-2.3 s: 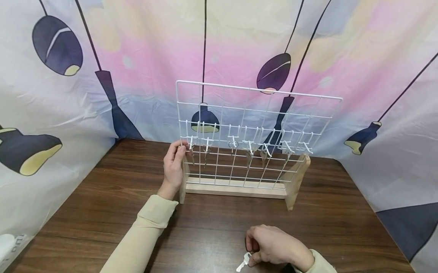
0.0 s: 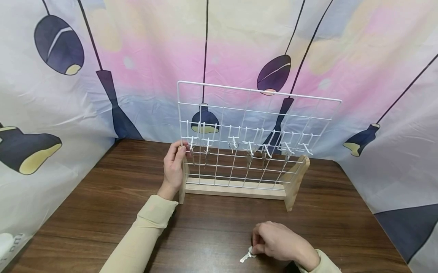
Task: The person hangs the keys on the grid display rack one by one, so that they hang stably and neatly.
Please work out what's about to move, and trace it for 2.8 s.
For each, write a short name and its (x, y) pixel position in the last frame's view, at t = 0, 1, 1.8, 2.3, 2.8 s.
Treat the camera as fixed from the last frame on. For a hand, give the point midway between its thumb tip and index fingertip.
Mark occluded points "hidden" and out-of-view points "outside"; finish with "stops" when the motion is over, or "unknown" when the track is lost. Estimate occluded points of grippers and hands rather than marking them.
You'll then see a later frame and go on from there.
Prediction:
silver key: (248, 255) (263, 219) (299, 174) (307, 163) (308, 162)
right hand: (248, 252) (260, 217) (300, 169) (310, 159) (311, 156)

